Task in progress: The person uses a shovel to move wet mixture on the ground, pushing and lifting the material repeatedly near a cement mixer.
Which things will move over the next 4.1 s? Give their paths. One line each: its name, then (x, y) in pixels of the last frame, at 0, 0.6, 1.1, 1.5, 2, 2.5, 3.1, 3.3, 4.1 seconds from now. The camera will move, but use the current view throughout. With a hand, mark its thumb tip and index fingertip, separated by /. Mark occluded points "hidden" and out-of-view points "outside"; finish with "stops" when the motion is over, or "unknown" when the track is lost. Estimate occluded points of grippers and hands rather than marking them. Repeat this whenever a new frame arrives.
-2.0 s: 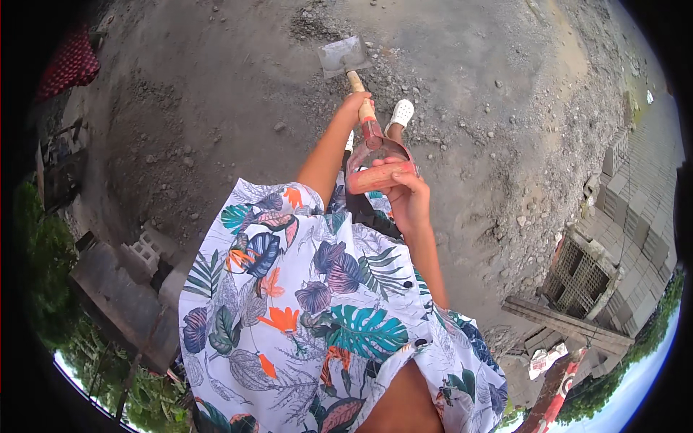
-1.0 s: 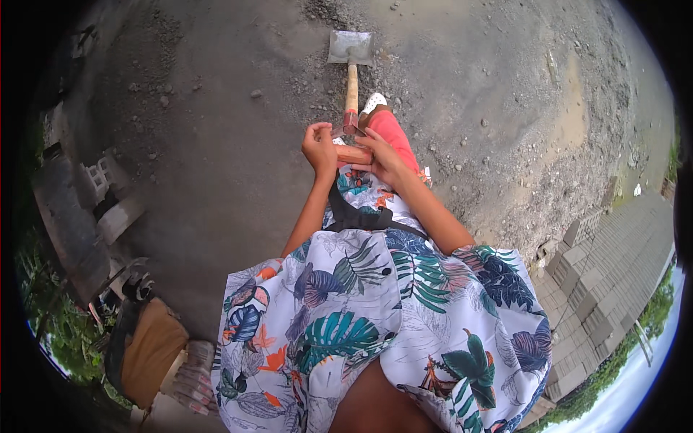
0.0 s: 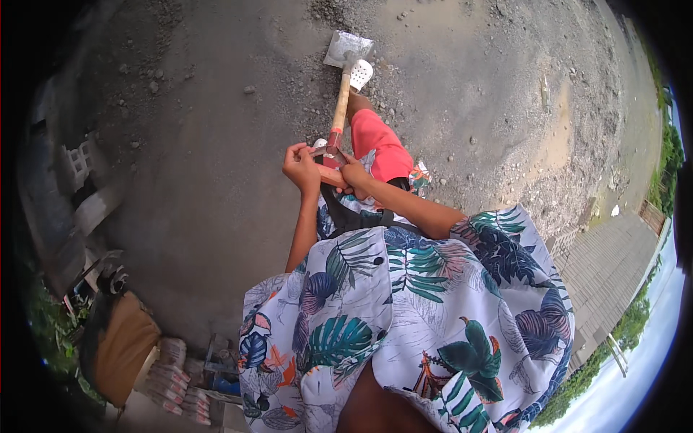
wooden shovel with red D-grip: (343, 97) (343, 97) (353, 96) (351, 98) (329, 81) (332, 92) (360, 63) (381, 68) (373, 4)
left hand: (304, 149)/(307, 146) (315, 139)/(318, 136) (330, 130)/(331, 128) (332, 124)/(334, 122) (295, 102)/(294, 100) (296, 127)/(297, 125) (334, 61)/(339, 58) (378, 65)/(388, 66) (397, 36)/(421, 45)
right hand: (341, 170)/(336, 155) (355, 164)/(347, 147) (366, 155)/(360, 139) (370, 148)/(362, 132) (327, 137)/(319, 122) (328, 149)/(321, 139) (382, 76)/(372, 80) (426, 92)/(408, 86) outside

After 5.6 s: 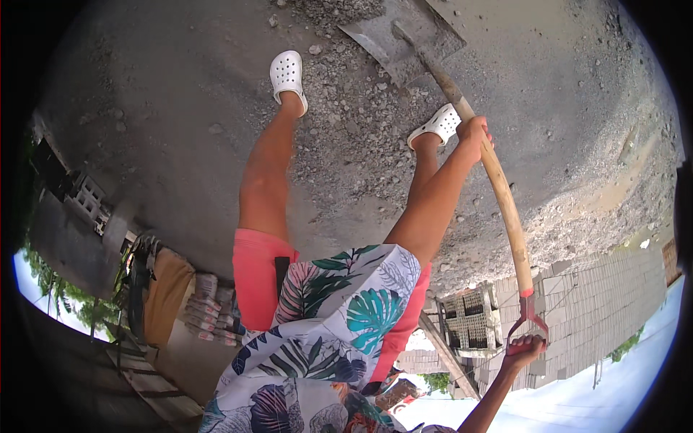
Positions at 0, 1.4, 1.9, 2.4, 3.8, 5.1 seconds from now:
wooden shovel with red D-grip: (491, 165) (447, 150) (412, 143) (465, 210) (522, 110) (477, 135)
left hand: (486, 122)/(482, 126) (439, 97)/(435, 103) (381, 65)/(373, 69) (471, 160)/(466, 162) (497, 51)/(495, 57) (472, 95)/(469, 102)
right hand: (540, 337)/(535, 340) (495, 311)/(489, 312) (467, 284)/(460, 287) (459, 374)/(459, 365) (592, 370)/(593, 370) (526, 354)/(521, 354)

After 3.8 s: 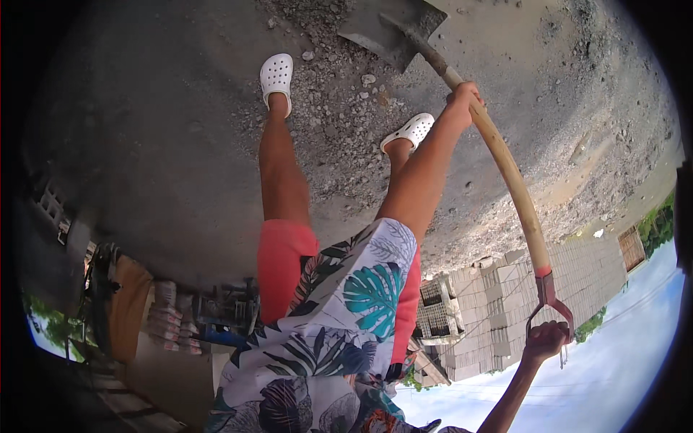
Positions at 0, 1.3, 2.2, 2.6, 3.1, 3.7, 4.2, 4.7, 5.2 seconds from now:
wooden shovel with red D-grip: (492, 139) (453, 155) (461, 219) (418, 126) (375, 150) (496, 217) (403, 118) (390, 160) (491, 223)
left hand: (477, 89)/(475, 94) (449, 121)/(446, 126) (468, 192)/(463, 195) (396, 65)/(393, 70) (344, 68)/(345, 70) (506, 176)/(500, 179) (370, 32)/(363, 35) (362, 70)/(358, 70) (506, 216)/(501, 218)
right hand: (558, 327)/(559, 326) (500, 322)/(497, 323) (459, 357)/(454, 356) (497, 296)/(492, 298) (415, 338)/(425, 334) (484, 362)/(482, 357) (467, 325)/(471, 312) (416, 338)/(421, 332) (500, 378)/(498, 375)

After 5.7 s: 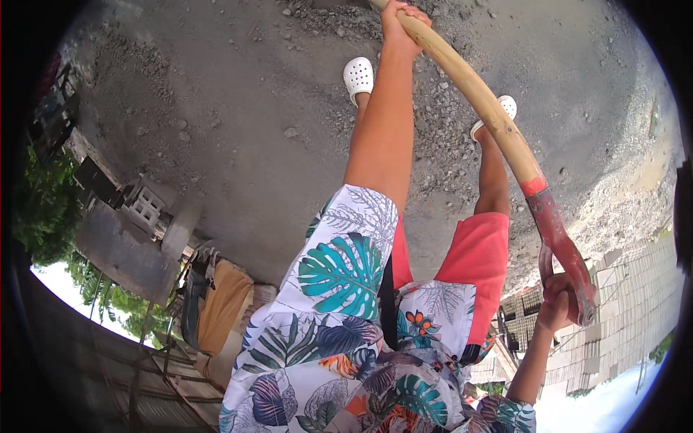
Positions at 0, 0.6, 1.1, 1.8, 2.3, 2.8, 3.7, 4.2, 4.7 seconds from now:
wooden shovel with red D-grip: (458, 71) (484, 133) (568, 210) (512, 153) (541, 166) (570, 116) (542, 170) (595, 166) (596, 131)
left hand: (404, 12)/(403, 17) (453, 64)/(451, 62) (573, 197)/(569, 199) (496, 96)/(491, 99) (526, 112)/(524, 120) (539, 59)/(537, 64) (522, 104)/(517, 107) (588, 124)/(586, 127) (546, 56)/(544, 59)
right hand: (562, 292)/(564, 286) (511, 310)/(518, 307) (563, 390)/(562, 386) (543, 339)/(546, 336) (556, 325)/(556, 320) (630, 321)/(630, 318) (540, 314)/(542, 310) (606, 334)/(605, 332) (639, 301)/(639, 296)

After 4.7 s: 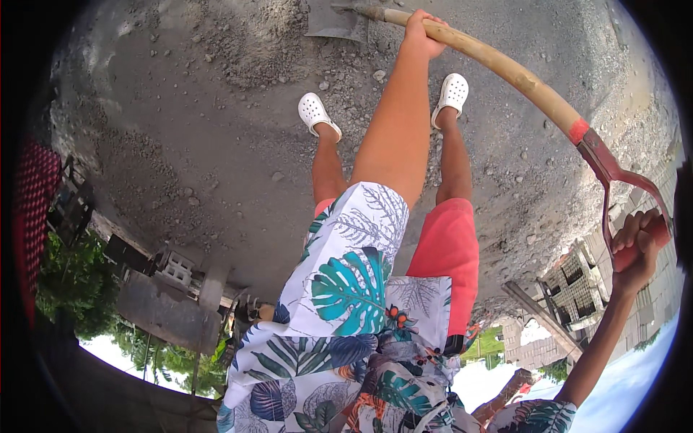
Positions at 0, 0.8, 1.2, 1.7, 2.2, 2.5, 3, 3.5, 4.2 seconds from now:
wooden shovel with red D-grip: (493, 61) (505, 157) (471, 112) (409, 131) (455, 163) (423, 138) (306, 155) (438, 152) (314, 99)
left hand: (428, 20)/(428, 24) (504, 134)/(500, 137) (425, 61)/(425, 65) (320, 76)/(319, 82) (450, 144)/(449, 149) (413, 105)/(413, 110) (260, 99)/(264, 103) (428, 114)/(424, 120) (283, 57)/(280, 67)
right hand: (641, 233)/(641, 226) (559, 310)/(558, 307) (564, 243)/(563, 242) (535, 255)/(550, 246) (555, 307)/(556, 302) (533, 296)/(535, 292) (456, 333)/(458, 325) (518, 319)/(514, 314) (459, 215)/(459, 209)

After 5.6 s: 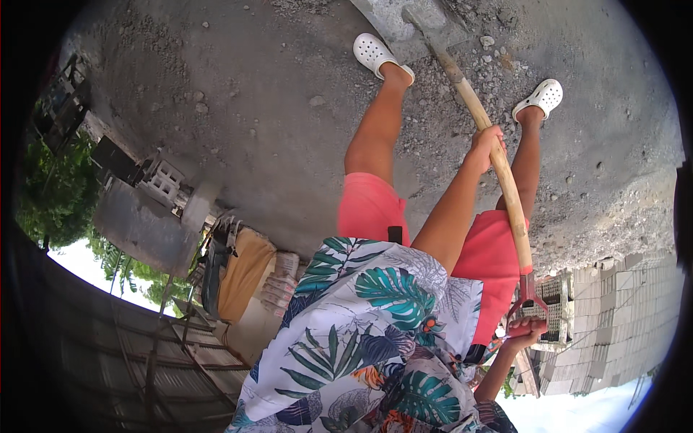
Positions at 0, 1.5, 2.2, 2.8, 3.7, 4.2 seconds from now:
wooden shovel with red D-grip: (494, 147) (338, 72) (542, 162) (211, 116) (499, 136) (496, 101)
left hand: (499, 130)/(496, 135) (292, 38)/(290, 46) (543, 144)/(542, 150) (209, 91)/(220, 86) (487, 97)/(485, 106) (479, 56)/(476, 61)
right hand: (538, 323)/(535, 320) (516, 173)/(510, 172) (577, 329)/(576, 325) (450, 208)/(447, 194) (574, 318)/(577, 309) (559, 272)/(556, 268)

